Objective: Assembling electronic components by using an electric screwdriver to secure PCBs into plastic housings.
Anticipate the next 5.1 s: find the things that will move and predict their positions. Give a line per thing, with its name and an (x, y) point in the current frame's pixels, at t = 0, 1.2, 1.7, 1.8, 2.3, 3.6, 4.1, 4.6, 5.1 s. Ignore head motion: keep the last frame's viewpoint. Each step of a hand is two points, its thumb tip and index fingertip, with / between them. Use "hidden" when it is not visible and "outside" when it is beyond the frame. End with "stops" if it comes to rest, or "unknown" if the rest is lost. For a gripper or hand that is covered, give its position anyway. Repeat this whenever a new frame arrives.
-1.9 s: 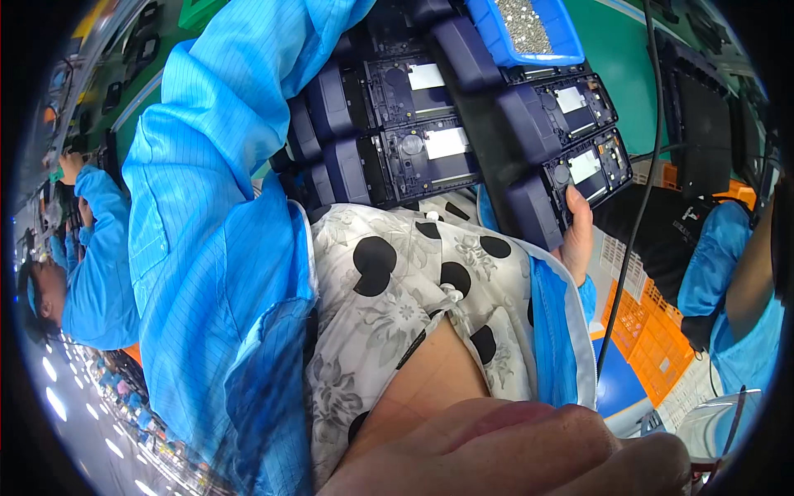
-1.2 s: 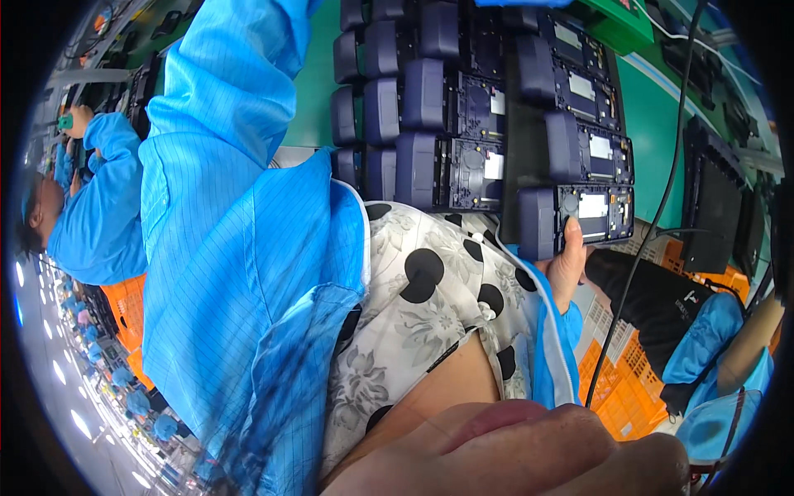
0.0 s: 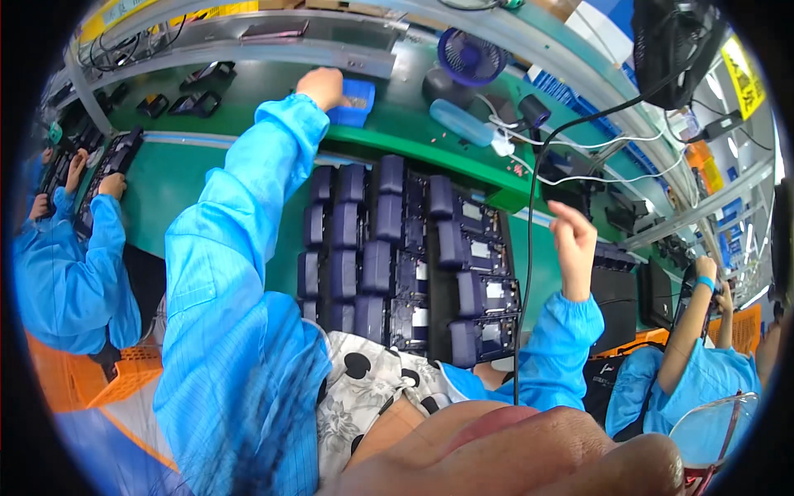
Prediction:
blue screw bin: (351, 103) (366, 115) (366, 115) (366, 115) (366, 115) hidden hidden hidden hidden
black electric screwdriver: hidden hidden (552, 237) (545, 236) (520, 248) hidden hidden (503, 210) (527, 197)
left hand: (343, 106)/(330, 90) (317, 78)/(325, 78) (338, 115)/(344, 121) (340, 122)/(346, 127) (339, 137)/(345, 139) (354, 166)/(351, 176) (416, 193)/(422, 202) (438, 201)/(443, 208) (439, 202)/(448, 212)
right hand: (561, 220)/(551, 211) (680, 116)/(658, 111) (562, 204)/(566, 200) (548, 207)/(554, 202) (523, 265)/(532, 230) (467, 212)/(475, 197) (523, 164)/(523, 171) (533, 151)/(521, 152) (579, 179)/(550, 158)

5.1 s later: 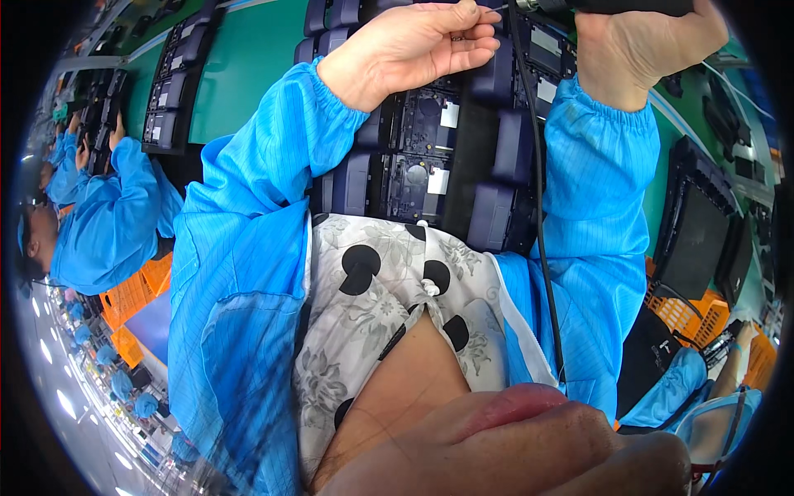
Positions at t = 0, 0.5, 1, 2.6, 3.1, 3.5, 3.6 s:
black electric screwdriver: (627, 5) outside outside hidden outside hidden hidden
left hand: (468, 5)/(486, 21) (460, 6)/(480, 18) (455, 1)/(462, 23) unknown

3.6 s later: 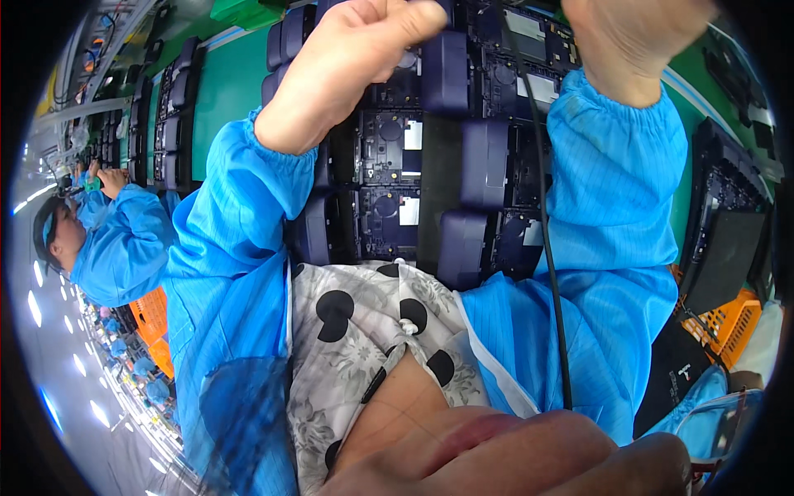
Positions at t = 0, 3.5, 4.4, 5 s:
black electric screwdriver: hidden (651, 86) (617, 98) (608, 89)
left hand: (418, 12)/(411, 36) (420, 76)/(443, 85) (425, 66)/(455, 103) unknown

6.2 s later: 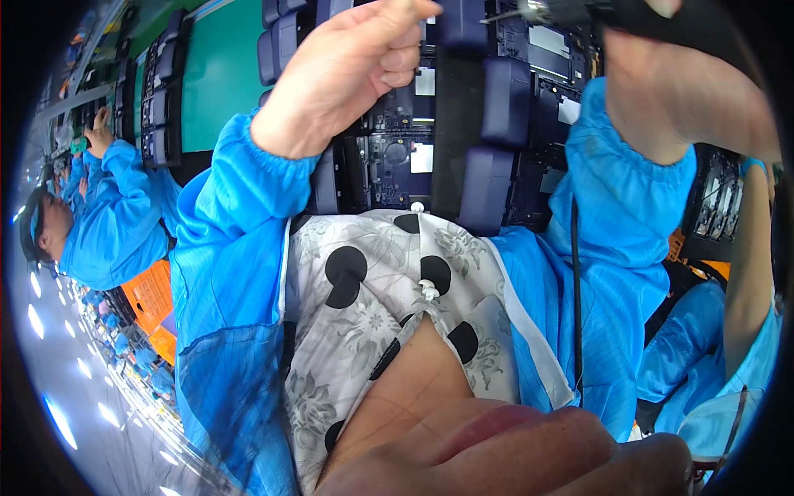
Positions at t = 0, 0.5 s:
black electric screwdriver: (664, 22) outside
left hand: (409, 3)/(431, 18) (410, 53)/(447, 70)

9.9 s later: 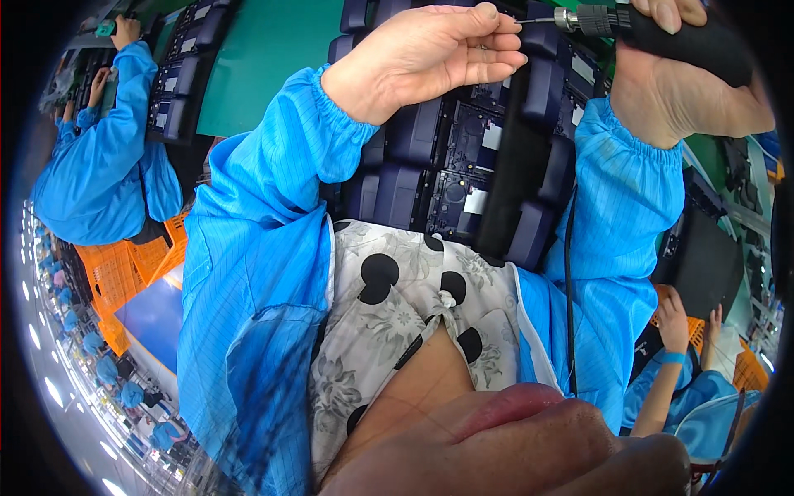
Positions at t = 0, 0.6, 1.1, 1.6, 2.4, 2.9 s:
black electric screwdriver: (676, 37) (651, 9) outside (647, 6) (645, 7) (659, 32)
left hand: (488, 9)/(509, 30) (480, 4)/(503, 25) (477, 6)/(500, 20) (477, 11)/(500, 22) (478, 6)/(492, 25) outside/(471, 7)

